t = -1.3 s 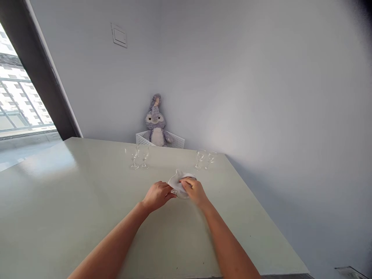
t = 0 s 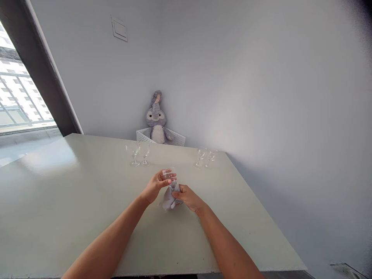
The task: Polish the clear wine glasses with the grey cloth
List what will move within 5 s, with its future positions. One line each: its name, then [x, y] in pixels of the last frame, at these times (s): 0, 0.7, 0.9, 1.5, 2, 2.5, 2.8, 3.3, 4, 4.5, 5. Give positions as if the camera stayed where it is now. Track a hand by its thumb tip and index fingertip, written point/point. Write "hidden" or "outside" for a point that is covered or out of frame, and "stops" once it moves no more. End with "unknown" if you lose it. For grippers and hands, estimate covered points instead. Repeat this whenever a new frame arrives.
grey cloth: [171, 198] [173, 179] [180, 175] [174, 187] [171, 213] [171, 213] [171, 213] [171, 213] [164, 207] [187, 193] [174, 189]
clear wine glass: [170, 178] [156, 174] [163, 176] [163, 176] [166, 174] [204, 164] [214, 164] stops
clear wine glass: [145, 154] [145, 154] [145, 154] [145, 154] [145, 154] [145, 154] [145, 154] [145, 154] [144, 153] [165, 161] [168, 174]
left hand: [172, 180]/[172, 171] [160, 170]/[153, 168] [169, 176]/[160, 170] [170, 178]/[161, 169] [171, 181]/[158, 168] [176, 185]/[173, 172] [173, 181]/[171, 174] [157, 172]/[158, 170] [137, 155]/[143, 156] [163, 162]/[161, 162] [170, 175]/[168, 170]
right hand: [171, 193]/[171, 195] [172, 191]/[168, 180] [178, 186]/[176, 174] [177, 183]/[177, 177] [177, 185]/[179, 177] [202, 171]/[200, 174] [210, 171]/[209, 172] [211, 177]/[211, 176] [164, 217]/[165, 215] [191, 175]/[192, 173] [180, 182]/[176, 175]

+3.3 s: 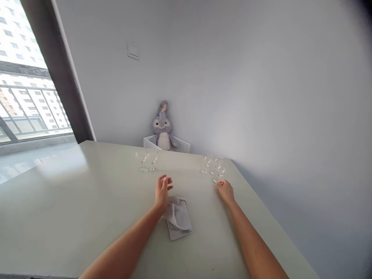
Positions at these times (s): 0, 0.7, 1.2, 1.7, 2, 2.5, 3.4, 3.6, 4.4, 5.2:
grey cloth: [178, 217] [172, 213] [195, 199] [182, 195] [185, 193] [183, 198] [182, 199] [182, 200] [189, 195] [189, 182]
clear wine glass: [153, 160] [152, 159] [173, 167] [176, 179] [180, 183] [181, 183] [180, 185] [181, 185] [184, 190] [177, 184]
left hand: [165, 178]/[166, 175] [146, 161]/[151, 162] [170, 168]/[169, 168] [178, 181]/[176, 176] [184, 187]/[181, 180] [181, 185]/[182, 176] [181, 185]/[184, 178] [182, 189]/[185, 180] [181, 192]/[182, 187] [171, 185]/[172, 185]
right hand: [217, 183]/[217, 183] [172, 222]/[173, 221] [198, 180]/[199, 179] [188, 188]/[184, 181] [182, 195]/[180, 187] [186, 192]/[181, 186] [187, 191]/[182, 189] [191, 187]/[183, 188] [189, 199]/[185, 196] [183, 200]/[180, 185]

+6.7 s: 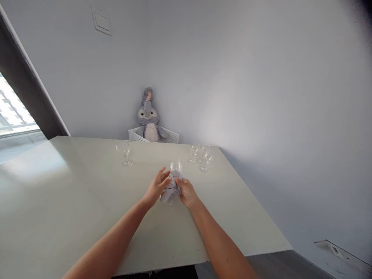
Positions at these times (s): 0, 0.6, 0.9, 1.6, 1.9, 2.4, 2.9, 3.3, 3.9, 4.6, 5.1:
grey cloth: [171, 190] [171, 184] [165, 187] [171, 187] [162, 213] [162, 213] [162, 213] [162, 213] [159, 210] [167, 200] [187, 190]
clear wine glass: [176, 173] [155, 174] [151, 175] [160, 176] [154, 176] [184, 166] [194, 158] stops
clear wine glass: [124, 154] [124, 154] [124, 154] [124, 154] [124, 154] [124, 154] [124, 154] [124, 154] [123, 153] [153, 161] [163, 170]
left hand: [171, 180]/[168, 168] [159, 171]/[153, 167] [155, 170]/[150, 170] [170, 182]/[157, 166] [164, 178]/[151, 165] [175, 186]/[166, 169] [167, 179]/[159, 166] [146, 171]/[141, 168] [115, 155]/[124, 154] [149, 161]/[151, 161] [162, 173]/[159, 167]
right hand: [176, 177]/[172, 180] [174, 180]/[172, 183] [164, 194]/[158, 184] [171, 183]/[172, 172] [164, 193]/[164, 190] [178, 174]/[178, 179] [193, 164]/[193, 169] [181, 182]/[181, 183] [164, 210]/[162, 208] [181, 180]/[177, 183] [199, 173]/[194, 171]

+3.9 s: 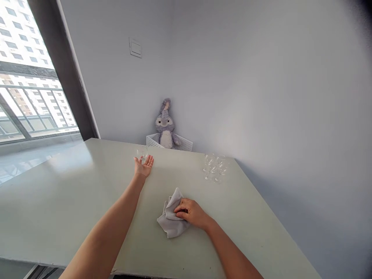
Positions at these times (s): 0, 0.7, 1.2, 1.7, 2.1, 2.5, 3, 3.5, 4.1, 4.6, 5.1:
grey cloth: [173, 215] [180, 206] [200, 198] [188, 198] [189, 199] [188, 197] [187, 197] [188, 197] [189, 198] [206, 184] [192, 187]
clear wine glass: [142, 156] [169, 166] [178, 176] [183, 183] [186, 185] [184, 184] [184, 184] [185, 186] [186, 188] [185, 181] [184, 189]
left hand: [134, 157]/[142, 156] [165, 165]/[167, 166] [176, 178]/[174, 173] [187, 190]/[184, 178] [190, 192]/[189, 180] [184, 186]/[187, 177] [186, 189]/[188, 179] [188, 190]/[191, 179] [183, 190]/[187, 184] [179, 191]/[177, 193] [181, 195]/[178, 200]
right hand: [176, 216]/[174, 214] [195, 188]/[190, 190] [213, 183]/[208, 180] [193, 191]/[189, 187] [193, 190]/[189, 189] [188, 196]/[185, 188] [195, 190]/[188, 191] [195, 189]/[189, 192] [192, 193]/[187, 192] [206, 193]/[197, 187] [186, 198]/[183, 193]

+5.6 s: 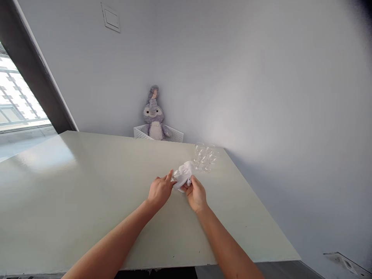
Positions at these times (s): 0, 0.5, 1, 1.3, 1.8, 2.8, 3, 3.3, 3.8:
grey cloth: [184, 176] [180, 185] [176, 192] [183, 179] [170, 188] [164, 227] stops
clear wine glass: [180, 174] [184, 172] [170, 174] [160, 171] [168, 171] [170, 177] [181, 183] [207, 165] [210, 166]
left hand: [174, 181]/[174, 171] [179, 187]/[180, 173] [175, 177]/[172, 171] [164, 169]/[157, 164] [171, 174]/[172, 172] [177, 183]/[167, 168] [184, 191]/[177, 173] [178, 184]/[176, 169] [174, 181]/[173, 167]
right hand: [193, 176]/[187, 179] [181, 181]/[176, 177] [177, 186]/[174, 186] [186, 184]/[181, 176] [175, 196]/[169, 196] [180, 188]/[177, 183] [182, 188]/[178, 186] [201, 174]/[201, 175] [208, 175]/[208, 174]

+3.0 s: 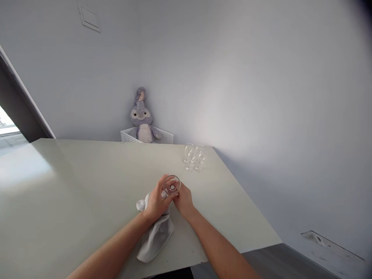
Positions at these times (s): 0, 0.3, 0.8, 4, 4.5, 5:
grey cloth: [155, 233] [155, 233] [155, 233] [68, 227] [180, 221] [233, 204]
clear wine glass: [171, 185] [197, 165] [200, 166] [196, 167] stops
left hand: [174, 193]/[167, 175] [169, 186]/[165, 171] [165, 184]/[163, 170] unknown
right hand: [172, 190]/[169, 188] [192, 175]/[191, 175] [198, 175]/[198, 174] [40, 258]/[45, 231] [174, 238]/[168, 216] [220, 201]/[224, 192]

